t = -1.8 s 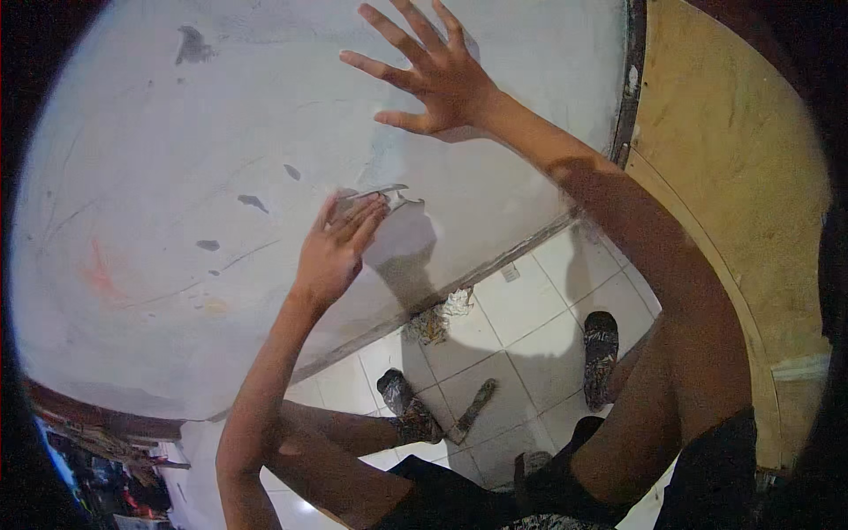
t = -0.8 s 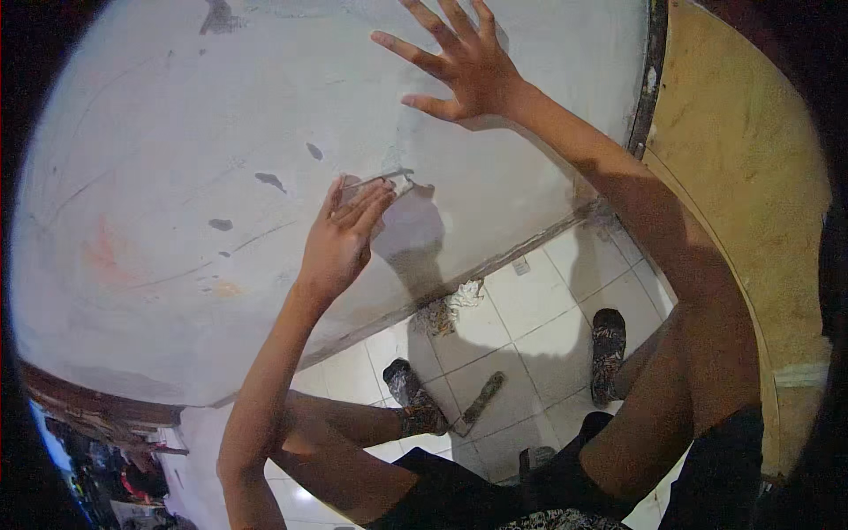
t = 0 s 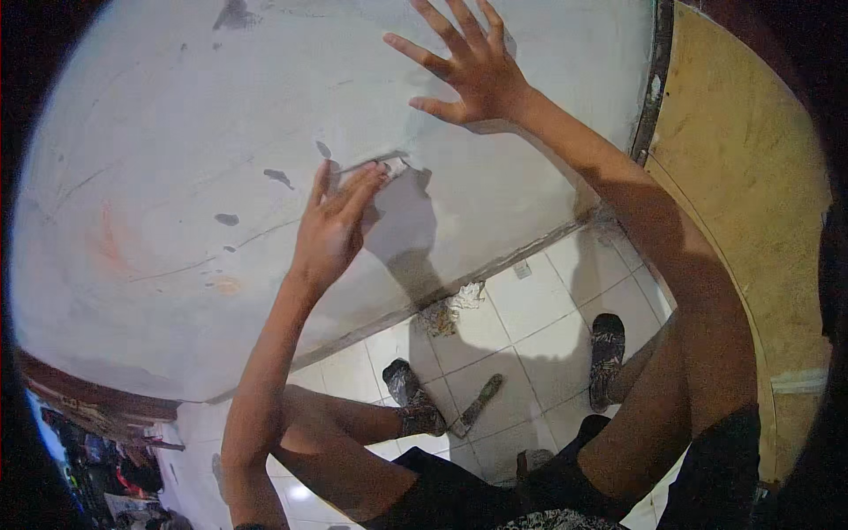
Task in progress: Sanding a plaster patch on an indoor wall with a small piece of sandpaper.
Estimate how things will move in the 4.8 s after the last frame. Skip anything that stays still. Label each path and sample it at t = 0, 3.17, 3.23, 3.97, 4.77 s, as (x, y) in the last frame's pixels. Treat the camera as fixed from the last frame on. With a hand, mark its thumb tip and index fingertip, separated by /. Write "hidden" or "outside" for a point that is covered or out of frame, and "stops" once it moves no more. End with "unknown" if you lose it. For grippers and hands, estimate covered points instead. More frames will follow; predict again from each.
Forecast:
small folded piece of sandpaper: (375, 168) (403, 174) (408, 184) (399, 187) (356, 165)
left hand: (356, 209)/(385, 174) (401, 211)/(410, 183) (406, 220)/(417, 194) (400, 220)/(409, 203) (341, 209)/(366, 168)

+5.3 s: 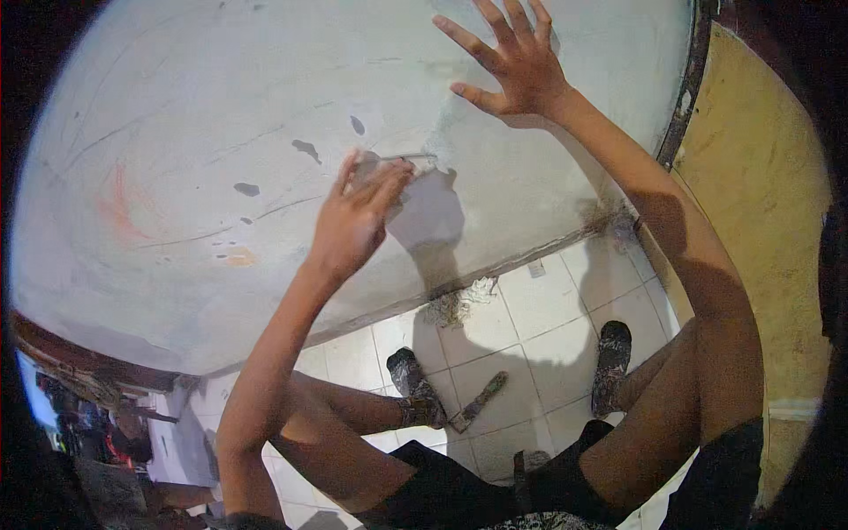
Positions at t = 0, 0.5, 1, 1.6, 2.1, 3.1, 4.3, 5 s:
small folded piece of sandpaper: (400, 164) (416, 182) (432, 176) (435, 187) (428, 155) (428, 158) (417, 138) (431, 144)
left hand: (369, 203)/(407, 167) (385, 215)/(423, 184) (400, 206)/(437, 174) (403, 213)/(445, 183) (393, 190)/(435, 156) (393, 194)/(432, 157) (390, 177)/(426, 137) (397, 180)/(432, 150)

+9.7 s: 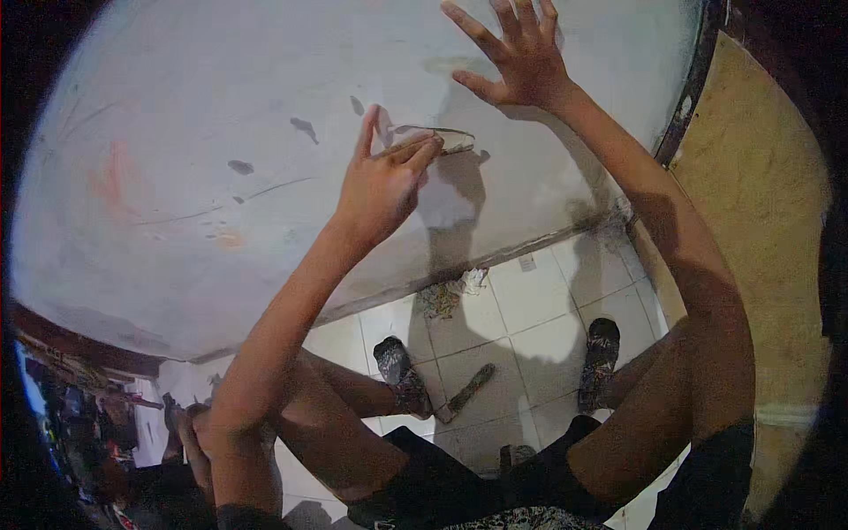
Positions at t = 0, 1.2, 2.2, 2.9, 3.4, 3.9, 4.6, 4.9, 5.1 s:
small folded piece of sandpaper: (435, 140) (416, 152) (434, 151) (422, 158) (441, 146) (429, 154) (450, 145) (436, 152) (424, 155)
left hand: (410, 168)/(439, 142) (389, 181)/(413, 153) (407, 175)/(430, 154) (394, 185)/(423, 158) (416, 172)/(445, 147) (401, 184)/(434, 155) (426, 170)/(456, 144) (411, 180)/(442, 152) (394, 187)/(426, 156)

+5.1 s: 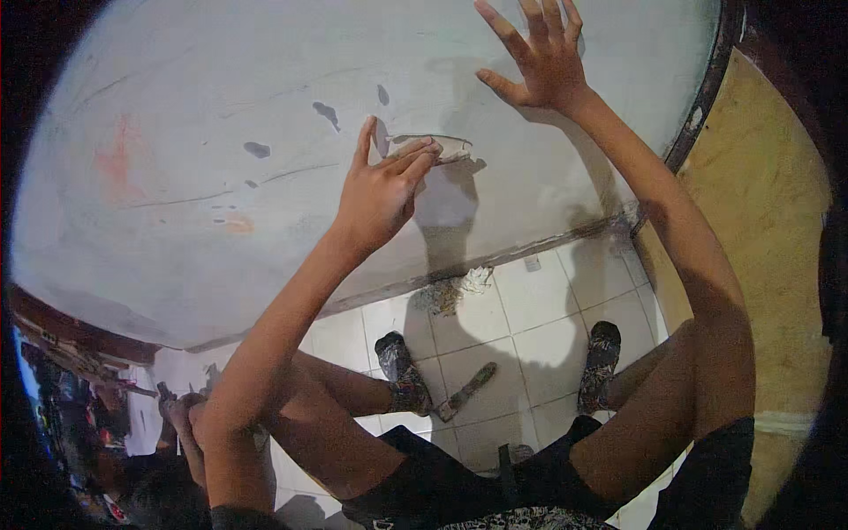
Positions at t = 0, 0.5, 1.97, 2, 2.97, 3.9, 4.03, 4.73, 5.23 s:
small folded piece of sandpaper: (433, 148) (452, 139) (467, 135) (466, 135) (424, 147) (436, 143) (427, 143) (442, 128) (420, 148)
left hand: (402, 179)/(436, 149) (428, 166)/(456, 138) (440, 163)/(471, 138) (441, 163)/(471, 138) (405, 177)/(427, 146) (409, 173)/(434, 146) (401, 174)/(428, 143) (422, 158)/(447, 125) (400, 179)/(427, 144)

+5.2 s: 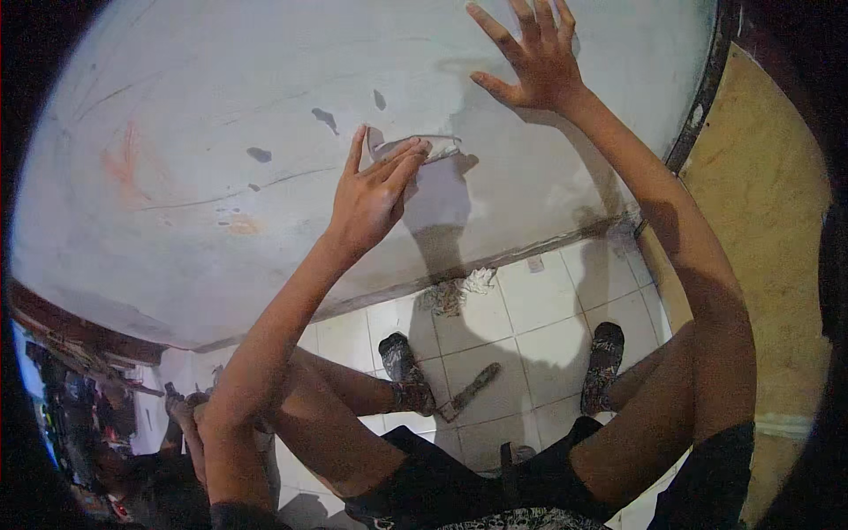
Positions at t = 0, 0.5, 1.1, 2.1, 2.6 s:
small folded piece of sandpaper: (421, 148) (448, 124) (427, 147) (430, 138) (440, 121)
left hand: (402, 179)/(428, 145) (430, 160)/(452, 121) (408, 177)/(430, 145) (412, 168)/(432, 138) (419, 155)/(444, 121)

